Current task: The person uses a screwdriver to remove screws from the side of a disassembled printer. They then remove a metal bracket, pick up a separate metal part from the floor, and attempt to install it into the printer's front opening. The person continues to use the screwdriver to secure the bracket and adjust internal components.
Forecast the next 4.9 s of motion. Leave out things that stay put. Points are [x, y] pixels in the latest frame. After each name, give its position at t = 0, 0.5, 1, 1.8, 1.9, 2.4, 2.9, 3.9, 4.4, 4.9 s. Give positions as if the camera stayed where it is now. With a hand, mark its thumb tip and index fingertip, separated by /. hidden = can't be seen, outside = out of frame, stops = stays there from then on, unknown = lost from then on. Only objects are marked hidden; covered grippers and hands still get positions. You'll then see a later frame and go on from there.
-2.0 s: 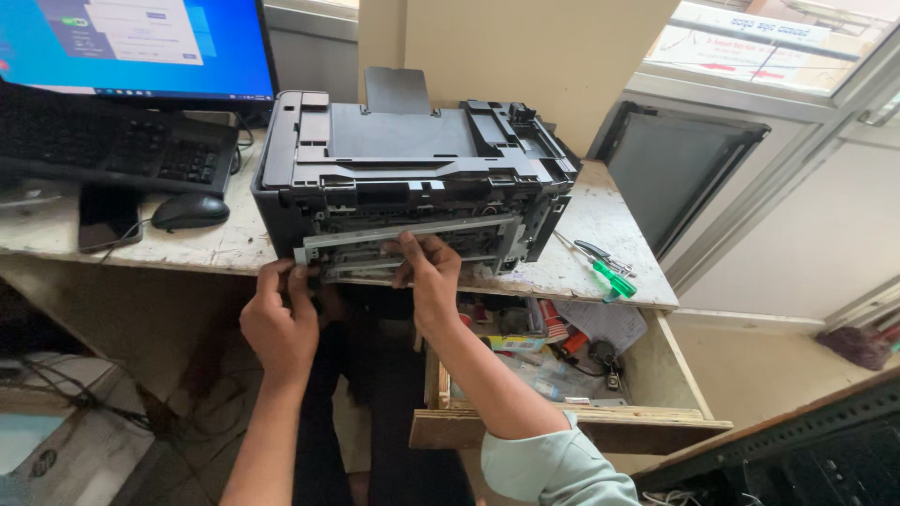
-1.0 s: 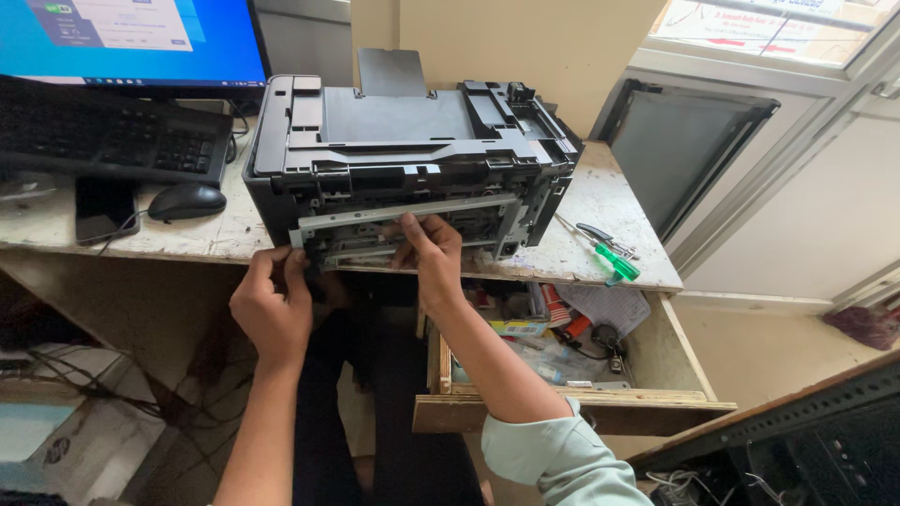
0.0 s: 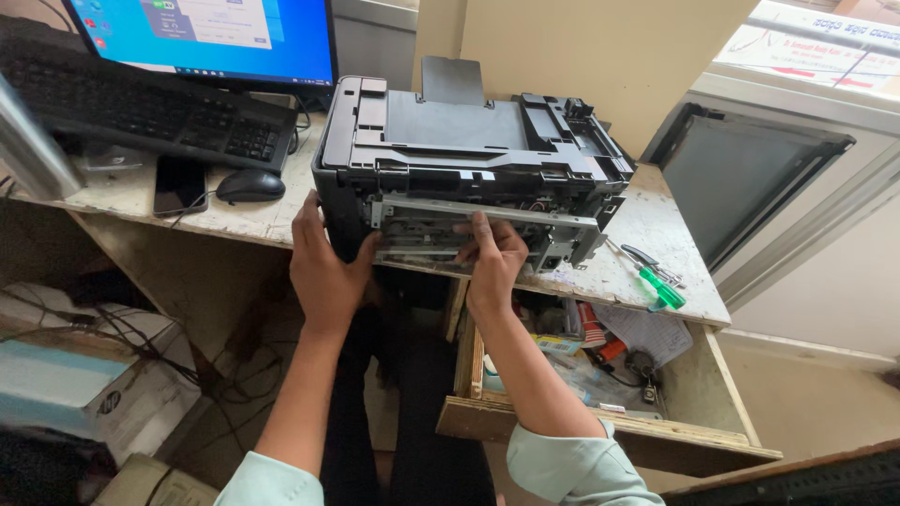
gray metal bracket: [484, 211] [475, 208] [480, 207] [466, 206] [466, 204] [465, 204] [464, 199] [486, 198] [487, 205] [490, 206]
left hand: [377, 232]/[316, 192] [374, 229]/[330, 186] [370, 230]/[326, 187] [370, 229]/[328, 189] [371, 230]/[328, 189] [374, 231]/[328, 190] [374, 234]/[325, 195] [430, 191]/[417, 163] [439, 203]/[417, 164] [438, 202]/[421, 167]
right hand: [480, 215]/[468, 225] [471, 213]/[456, 218] [474, 214]/[458, 211] [462, 209]/[450, 214] [461, 210]/[449, 214] [461, 205]/[450, 212] [463, 205]/[449, 210] [586, 210]/[591, 218] [562, 228]/[569, 226] [564, 225]/[569, 222]

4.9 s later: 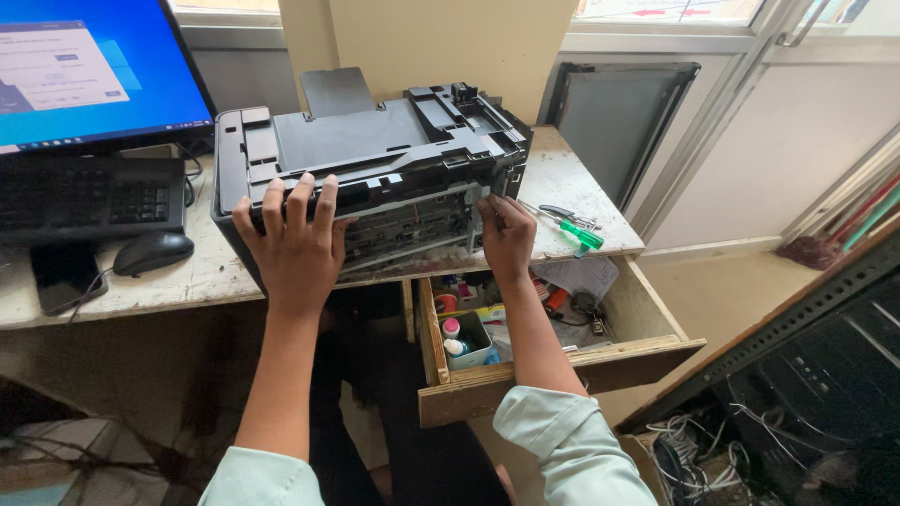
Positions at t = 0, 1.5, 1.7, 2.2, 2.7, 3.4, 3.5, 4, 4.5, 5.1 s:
gray metal bracket: [408, 201] [378, 206] stops
green-handled screwdriver: [567, 226] [567, 226] [567, 226] [567, 226] [567, 226] [567, 226] [567, 226] [549, 224] [578, 215] [443, 296]
left hand: [355, 211]/[329, 181] [277, 248]/[190, 213] [296, 261]/[221, 228] [287, 240]/[226, 224] [292, 240]/[239, 232] [239, 262]/[233, 252] [249, 270]/[244, 256] [193, 268]/[175, 263] [152, 283]/[140, 281] [210, 273]/[191, 265]
right hand: [481, 200]/[484, 197] [484, 204]/[486, 199] [484, 203]/[484, 198] [480, 205]/[484, 205] [481, 207]/[488, 202] [553, 197]/[551, 200] [565, 213]/[574, 207] [584, 241]/[587, 230] [609, 232]/[605, 232] [483, 299]/[492, 281]

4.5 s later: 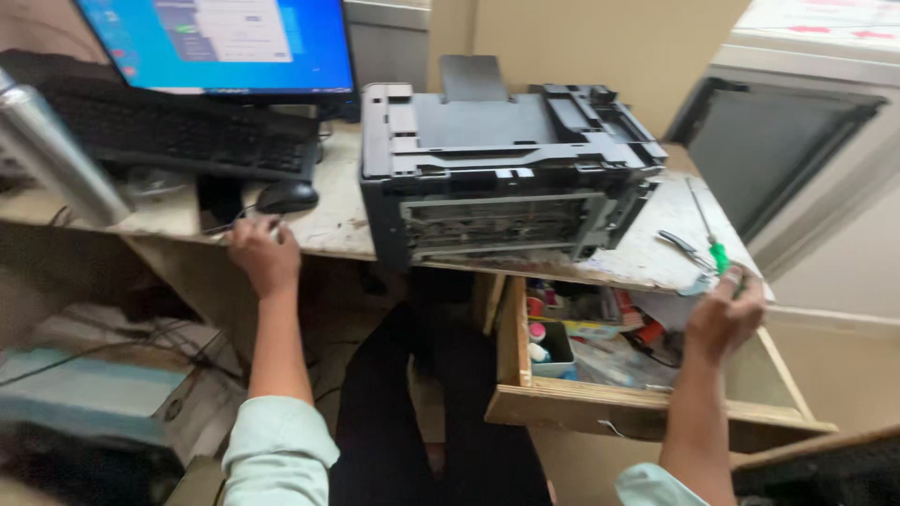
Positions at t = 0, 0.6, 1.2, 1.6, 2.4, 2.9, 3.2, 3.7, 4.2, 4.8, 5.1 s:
green-handled screwdriver: [714, 245] [557, 297] [585, 291] [626, 280] [645, 287] [620, 303] [611, 298] [628, 288] [624, 274] stops
left hand: [281, 225]/[273, 221] [331, 227]/[316, 216] [484, 289]/[485, 278] [543, 250]/[542, 239] [555, 247]/[558, 235] [540, 243]/[549, 234] [546, 247]/[554, 232] [591, 259]/[605, 252] [599, 265]/[611, 254] [600, 266]/[612, 254] [602, 266]/[621, 270]
right hand: [737, 269]/[730, 269] [581, 309]/[594, 293] [601, 307]/[611, 291] [636, 299]/[647, 290] [650, 298]/[660, 290] [614, 310]/[629, 299] [604, 309]/[619, 298] [620, 298]/[634, 290] [618, 283]/[632, 277] [619, 281]/[634, 273] [620, 275]/[638, 269]

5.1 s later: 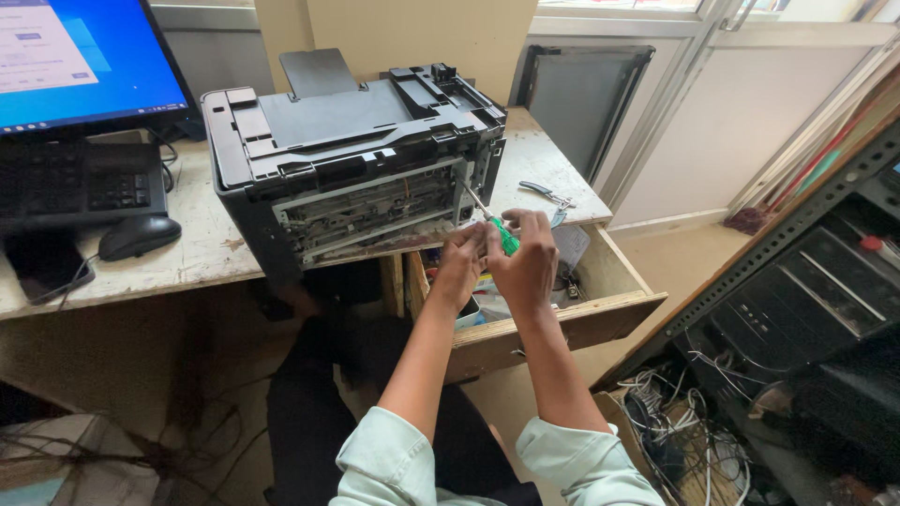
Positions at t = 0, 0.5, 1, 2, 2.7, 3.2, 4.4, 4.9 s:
left hand: [482, 224]/[497, 224] [499, 231]/[513, 221] [502, 219]/[520, 212] [510, 235]/[517, 218] [494, 227]/[510, 219] [490, 224]/[505, 218] [487, 218]/[503, 216] [490, 230]/[502, 223]
right hand: [493, 225]/[506, 217] [546, 203]/[537, 195] [521, 208]/[539, 189] [524, 222]/[540, 221] [512, 233]/[516, 235] [507, 247]/[524, 243] [506, 252]/[526, 238] [517, 248]/[526, 260]

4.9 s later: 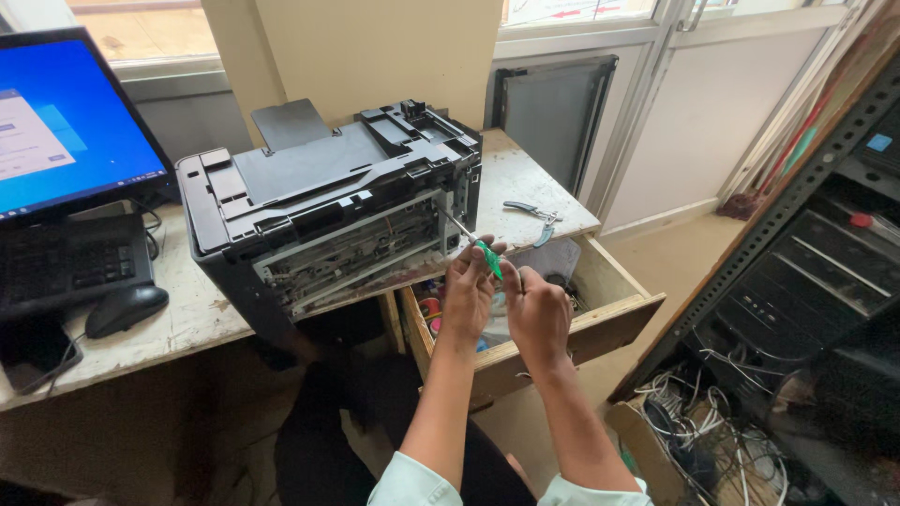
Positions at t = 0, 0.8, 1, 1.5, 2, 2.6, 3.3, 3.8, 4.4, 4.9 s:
green-handled screwdriver: [477, 243] [476, 241] [475, 242] [474, 237] [475, 241] [472, 239] [478, 242] [482, 233] [482, 233] [470, 267]
left hand: [476, 256]/[488, 247] [474, 248]/[486, 242] [471, 248]/[485, 240] [475, 250]/[485, 241] [474, 252]/[487, 244] [471, 250]/[481, 248] [475, 247]/[487, 249] [479, 243]/[477, 249] [378, 210]/[378, 161] [394, 244]/[373, 211]
right hand: [505, 273]/[516, 282] [495, 274]/[514, 277] [497, 274]/[509, 259] [483, 277]/[494, 280] [498, 275]/[516, 275] [496, 267]/[511, 277] [495, 273]/[513, 266] [504, 267]/[512, 245] [508, 259]/[516, 242] [485, 285]/[484, 277]

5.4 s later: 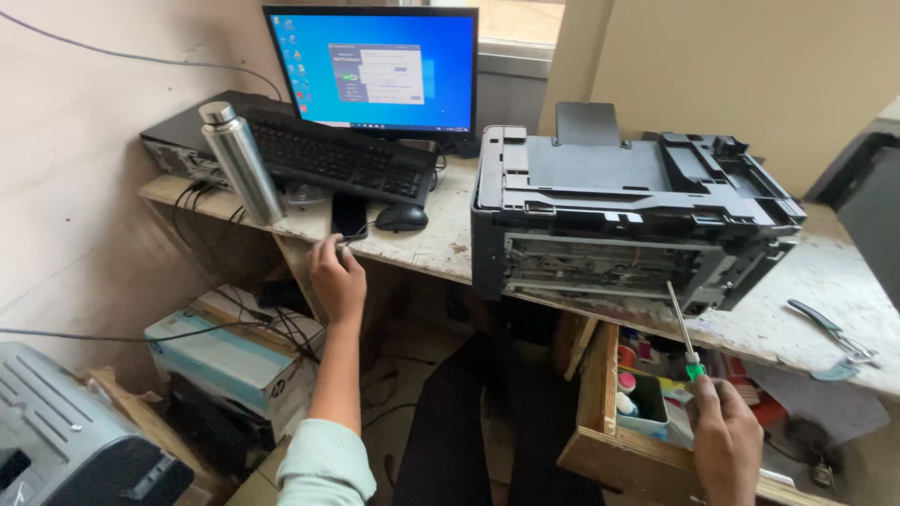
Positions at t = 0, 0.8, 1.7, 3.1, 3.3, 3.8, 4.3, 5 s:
green-handled screwdriver: [692, 358] [683, 377] [681, 374] [677, 369] stops
left hand: [344, 249]/[340, 237] [302, 198]/[296, 190] [303, 200]/[296, 190] [311, 199]/[298, 192] [306, 199]/[294, 199] [299, 203]/[294, 196] [308, 208]/[295, 205] [293, 193]/[294, 197]

